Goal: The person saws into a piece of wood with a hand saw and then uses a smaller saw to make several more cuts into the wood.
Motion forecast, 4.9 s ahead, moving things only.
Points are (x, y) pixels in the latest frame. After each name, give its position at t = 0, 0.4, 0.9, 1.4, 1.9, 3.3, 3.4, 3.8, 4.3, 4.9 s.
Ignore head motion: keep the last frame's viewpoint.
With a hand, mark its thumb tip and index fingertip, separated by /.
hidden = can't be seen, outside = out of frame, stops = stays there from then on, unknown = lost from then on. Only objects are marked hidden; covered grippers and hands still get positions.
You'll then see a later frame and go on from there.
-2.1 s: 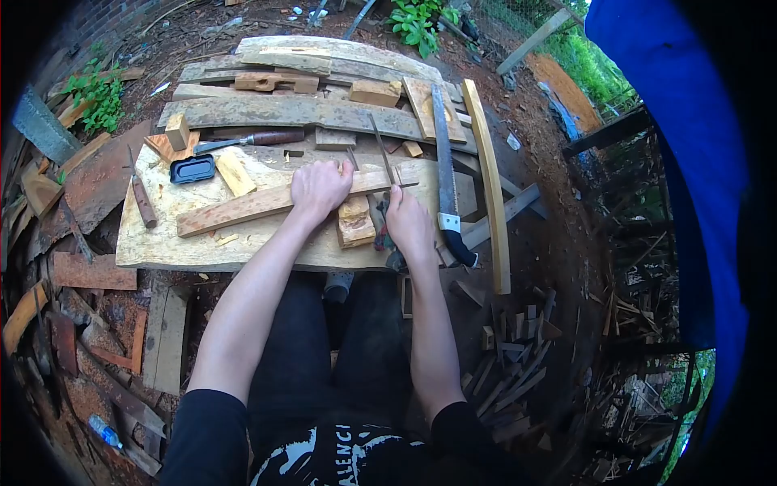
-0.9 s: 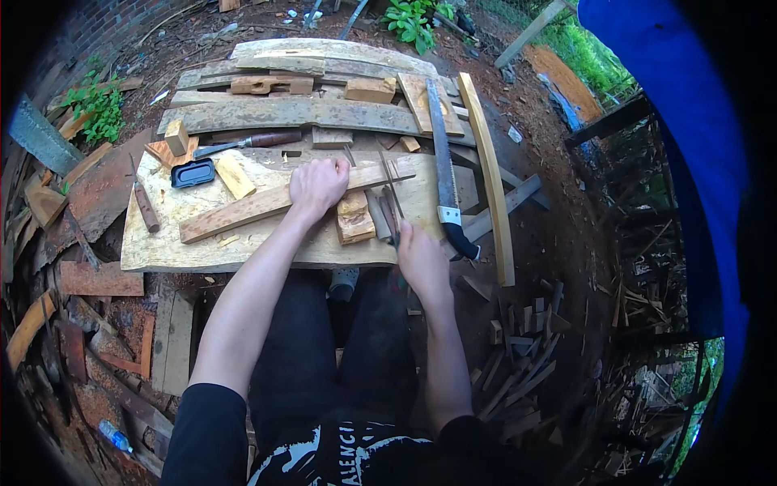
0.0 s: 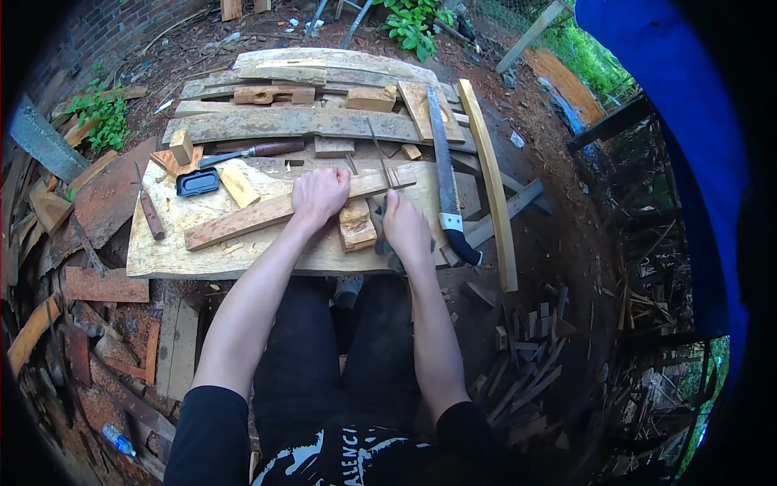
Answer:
small hand saw with dark narrow blade: (387, 180) (400, 226) (390, 187) (388, 182) (401, 223) (395, 215) (392, 200) (407, 194) (405, 209) (408, 214)
right hand: (393, 193)/(396, 208) (409, 247)/(408, 259) (397, 203)/(399, 218) (393, 199)/(397, 213) (410, 248)/(409, 262) (401, 231)/(403, 248) (398, 218)/(400, 236) (422, 202)/(426, 222) (410, 215)/(413, 233) (416, 222)/(417, 242)

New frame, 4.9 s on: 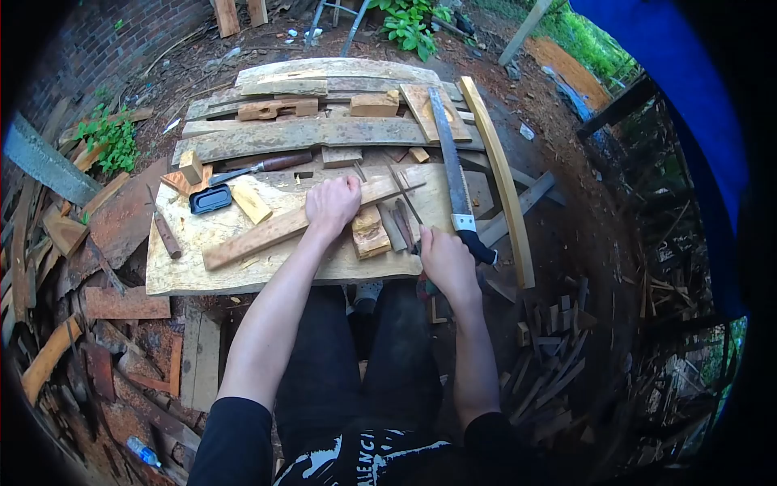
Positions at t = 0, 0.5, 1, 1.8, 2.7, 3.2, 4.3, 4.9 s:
small hand saw with dark narrow blade: (418, 219) (407, 203) (400, 185) (434, 201) (398, 194) (403, 197) (406, 210) (395, 178)
right hand: (426, 226)/(429, 245) (416, 218)/(417, 229) (407, 200)/(409, 216) (434, 230)/(439, 228) (402, 225)/(413, 215) (409, 226)/(414, 217) (412, 241)/(417, 238) (398, 201)/(405, 198)

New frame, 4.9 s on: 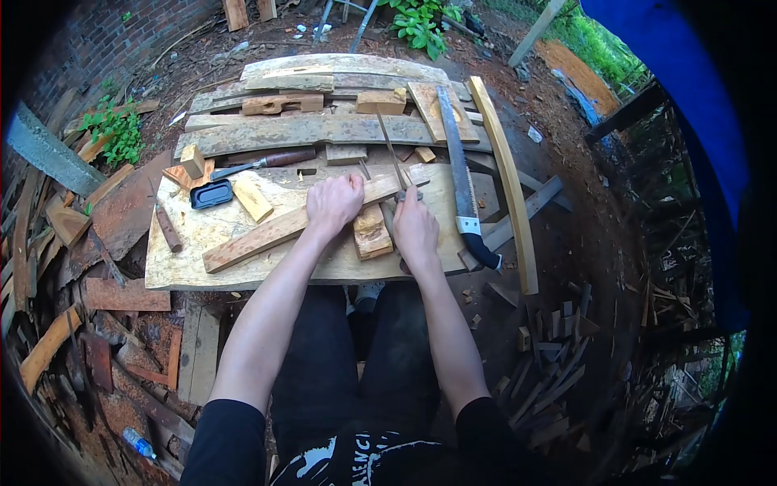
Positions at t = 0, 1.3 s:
small hand saw with dark narrow blade: (399, 177) (419, 225)
right hand: (402, 201)/(409, 199) (424, 260)/(432, 258)

